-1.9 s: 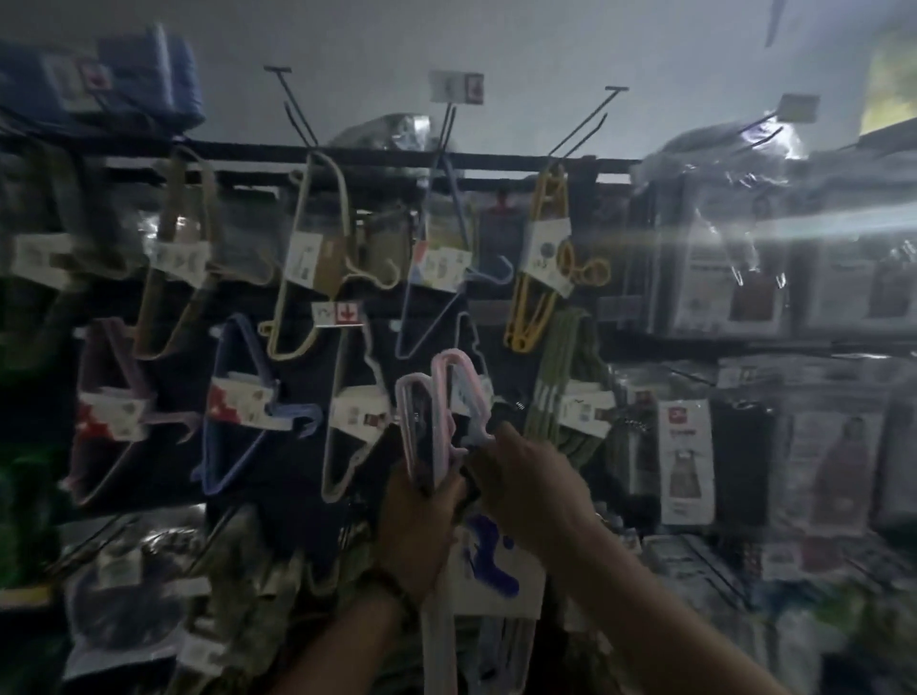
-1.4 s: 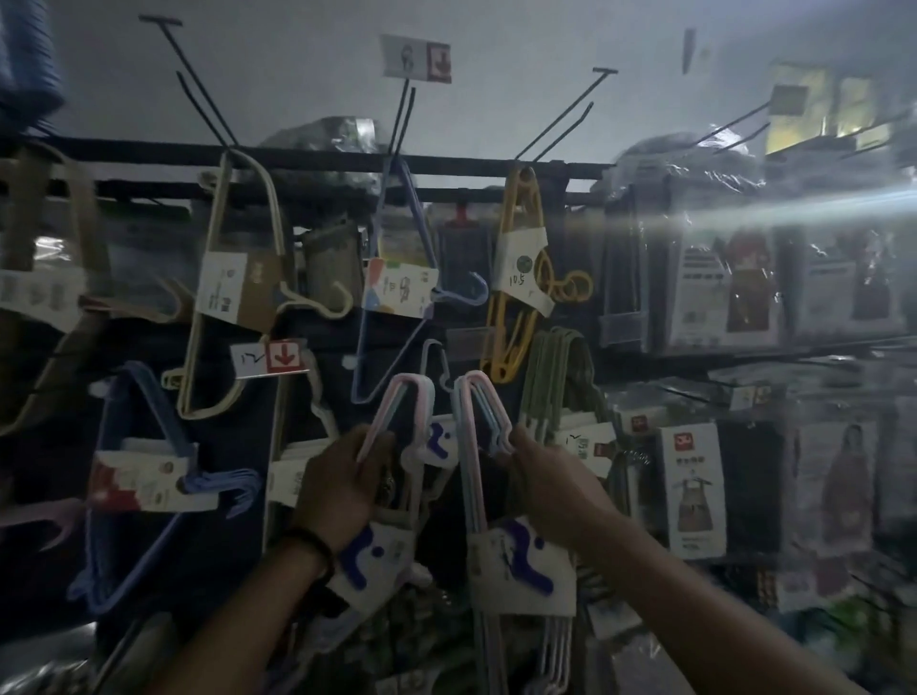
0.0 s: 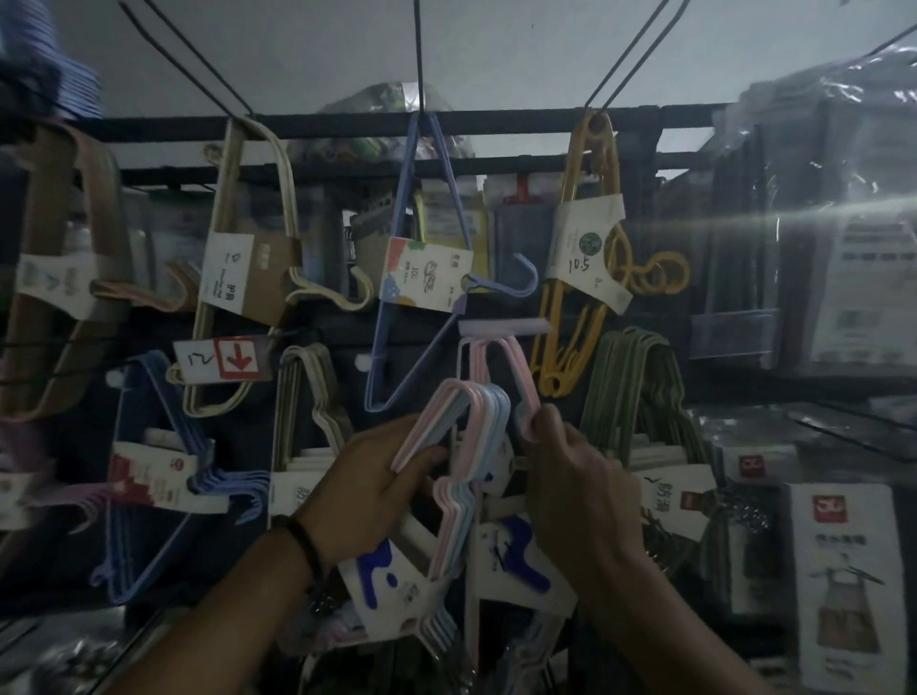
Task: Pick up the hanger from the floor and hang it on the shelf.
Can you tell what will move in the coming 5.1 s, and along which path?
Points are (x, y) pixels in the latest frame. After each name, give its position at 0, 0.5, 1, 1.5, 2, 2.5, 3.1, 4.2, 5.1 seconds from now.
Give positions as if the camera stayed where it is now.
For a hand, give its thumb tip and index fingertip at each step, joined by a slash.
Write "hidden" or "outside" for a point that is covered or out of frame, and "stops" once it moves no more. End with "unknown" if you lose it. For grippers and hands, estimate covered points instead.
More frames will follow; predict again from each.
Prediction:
pink and pastel hanger pack: (509, 537) (482, 485) (477, 474) (477, 474) (477, 474) hidden hidden hidden hidden
pink and pastel hanger pack: (408, 559) (382, 563) (404, 571) (484, 545) (502, 529) (473, 479) (448, 535) hidden hidden
left hand: (437, 439)/(458, 436) (399, 448)/(419, 423) (409, 444)/(417, 448) (459, 480)/(427, 410) (489, 507)/(464, 427) (440, 523)/(426, 453) outside unknown
right hand: (529, 450)/(533, 434) (498, 418)/(498, 396) (474, 414)/(480, 434) (499, 451)/(517, 427) (520, 455)/(529, 437) (488, 428)/(506, 414) outside unknown

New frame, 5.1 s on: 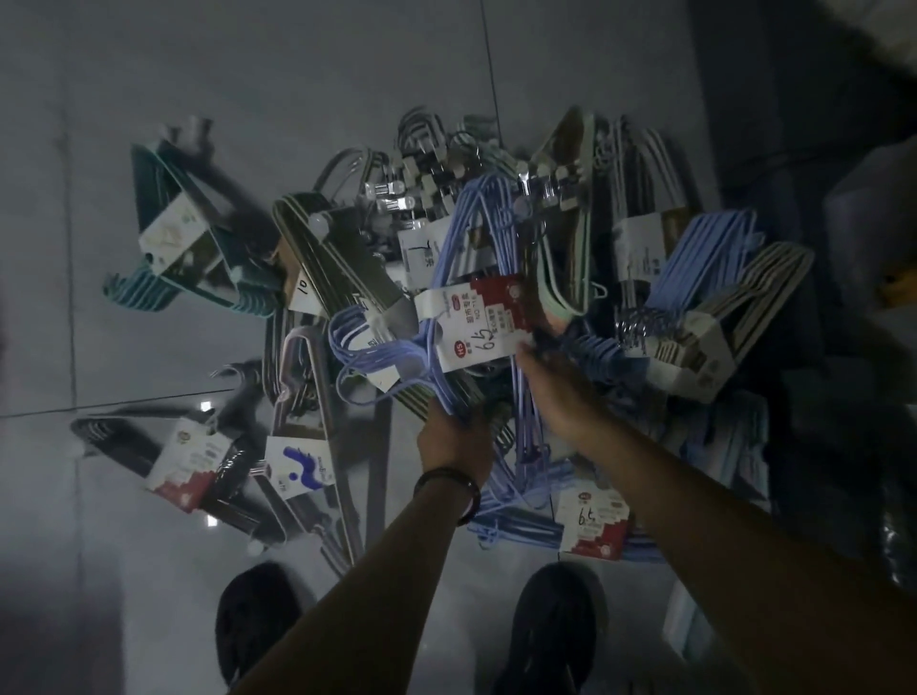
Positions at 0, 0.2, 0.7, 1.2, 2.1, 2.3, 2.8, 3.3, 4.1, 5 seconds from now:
blue hanger pack with red-white label: (473, 327) (462, 329) (448, 351) (468, 352) (476, 374) (487, 373) (493, 391) (498, 413) (203, 597) (112, 597)
left hand: (474, 406)/(467, 410) (461, 415)/(457, 424) (421, 420)/(403, 390) (415, 372)/(410, 365) (417, 412)/(413, 363) (437, 402)/(420, 309) (441, 406)/(435, 345) (435, 425)/(425, 368) (219, 617)/(224, 598) (129, 601)/(156, 593)
right hand: (514, 337)/(521, 344) (495, 307)/(482, 328) (502, 313)/(487, 338) (517, 323)/(505, 334) (509, 339)/(493, 366) (521, 335)/(512, 339) (513, 356)/(524, 341) (527, 364)/(541, 359) (280, 536)/(284, 509) (309, 454)/(327, 456)

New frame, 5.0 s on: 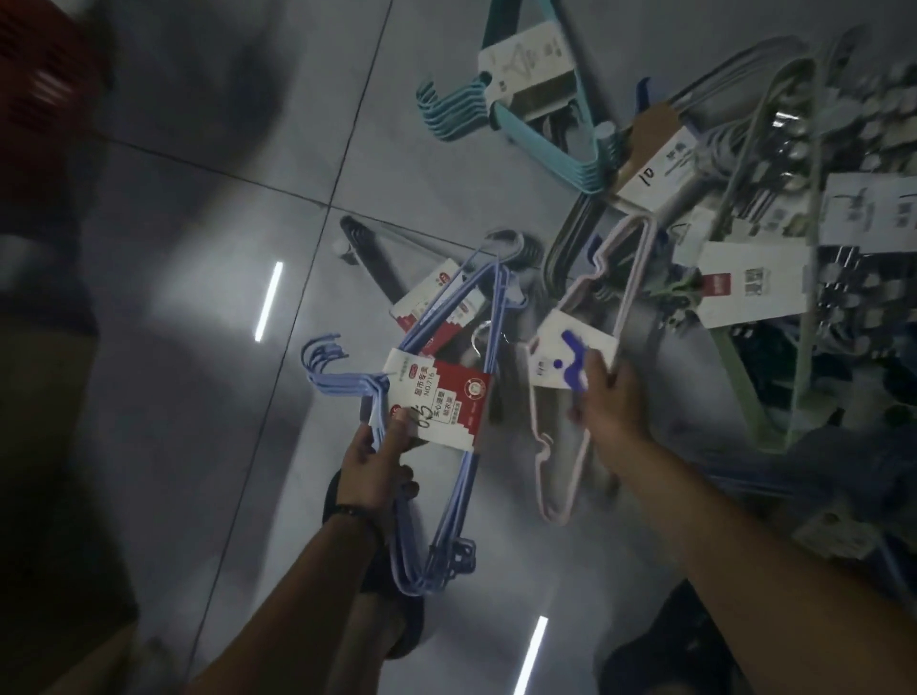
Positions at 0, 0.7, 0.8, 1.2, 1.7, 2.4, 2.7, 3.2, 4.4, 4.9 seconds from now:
blue hanger pack with red-white label: (436, 404) (580, 477) (730, 515) hidden hidden hidden hidden hidden hidden hidden
pink and pastel hanger pack: (576, 358) (733, 417) (836, 430) hidden hidden hidden hidden hidden hidden hidden
left hand: (406, 414)/(410, 418) (588, 432)/(607, 436) (779, 451)/(802, 481) unknown
right hand: (594, 353)/(590, 363) (875, 416)/(772, 399) outside/(886, 413) unknown

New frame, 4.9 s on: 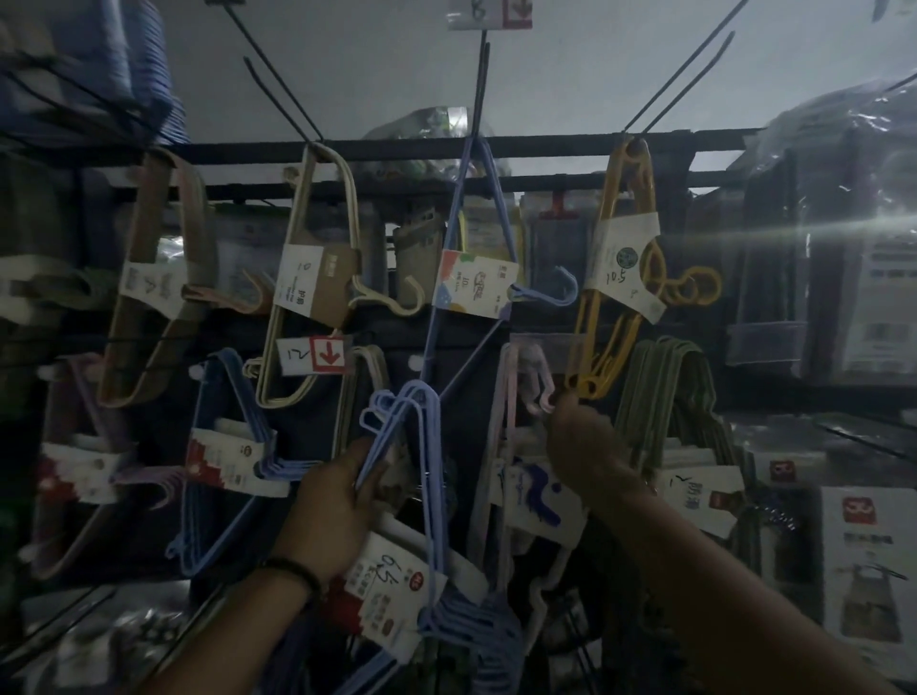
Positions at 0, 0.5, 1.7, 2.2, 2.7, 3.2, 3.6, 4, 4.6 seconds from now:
blue hanger pack with red-white label: (394, 588) (324, 601) (95, 526) (168, 479) (149, 483) hidden hidden hidden hidden
pink and pastel hanger pack: (542, 499) (520, 483) (520, 483) (520, 483) hidden hidden hidden hidden hidden
left hand: (381, 461)/(400, 439) (300, 497)/(308, 468) (94, 402)/(133, 419) (133, 457)/(120, 466) outside unknown
right hand: (557, 414)/(565, 416) (307, 476)/(352, 397) (139, 386)/(166, 379) (218, 397)/(235, 375) outside outside outside outside outside

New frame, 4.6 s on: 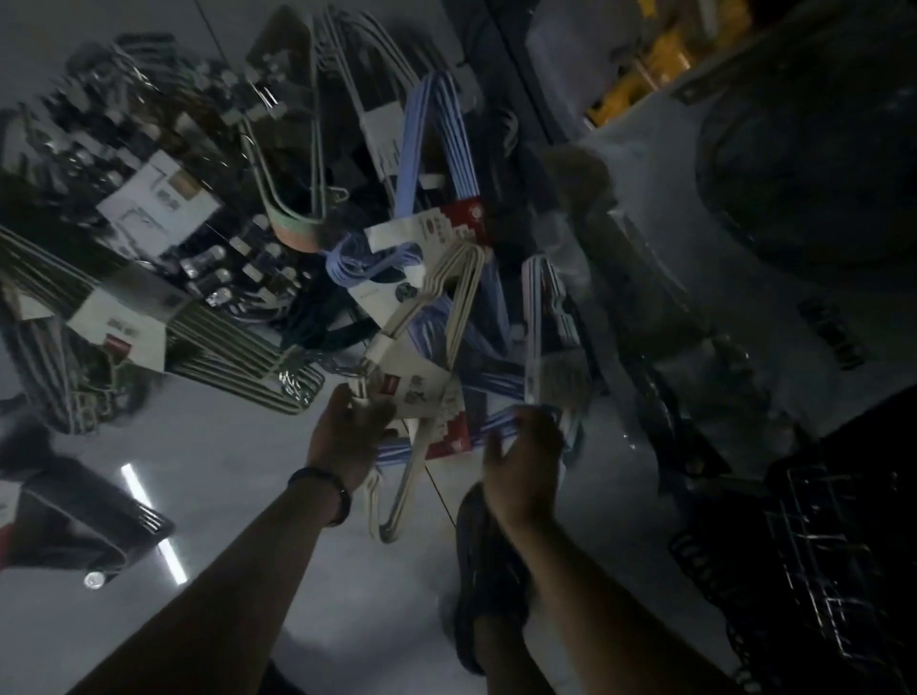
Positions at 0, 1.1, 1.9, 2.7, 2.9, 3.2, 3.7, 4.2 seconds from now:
beige hanger pack: (413, 375) (368, 454) (368, 454) (373, 445) (369, 458) (327, 563) hidden hidden
pink and pastel hanger pack: (553, 370) (341, 585) (273, 601) (336, 493) (327, 499) (295, 532) hidden hidden
left hand: (396, 404)/(381, 400) (306, 638)/(245, 500) (321, 592)/(343, 565) (359, 494)/(387, 478) (342, 493)/(375, 476) (308, 536)/(324, 510) unknown
right hand: (487, 427)/(508, 411) (461, 666)/(443, 625) (370, 576)/(365, 573) (367, 462)/(348, 406) (353, 471)/(331, 415) (297, 528)/(345, 487) unknown

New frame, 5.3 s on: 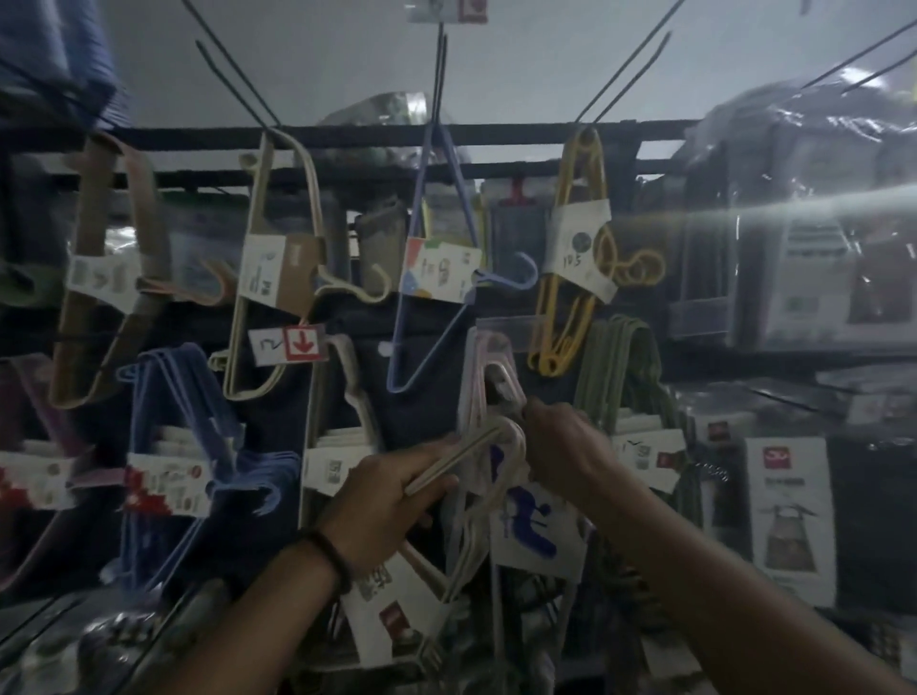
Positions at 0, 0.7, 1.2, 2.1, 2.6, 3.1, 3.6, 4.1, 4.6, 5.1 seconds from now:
beige hanger pack: (398, 595) (417, 567) (362, 571) (315, 527) (314, 511) (332, 473) (317, 468) hidden hidden hidden
pink and pastel hanger pack: (533, 519) (523, 481) (495, 477) (495, 477) (495, 477) (495, 477) (495, 477) hidden hidden hidden
left hand: (453, 476)/(472, 443) (451, 443)/(472, 434) (369, 455)/(373, 472) (288, 491)/(257, 428) (287, 468)/(277, 409) (322, 480)/(311, 413) outside unknown
right hand: (526, 428)/(527, 422) (523, 395)/(526, 390) (500, 406)/(527, 395) (329, 448)/(330, 428) (338, 430)/(340, 415) (346, 423)/(351, 415) (281, 548)/(293, 503) unknown

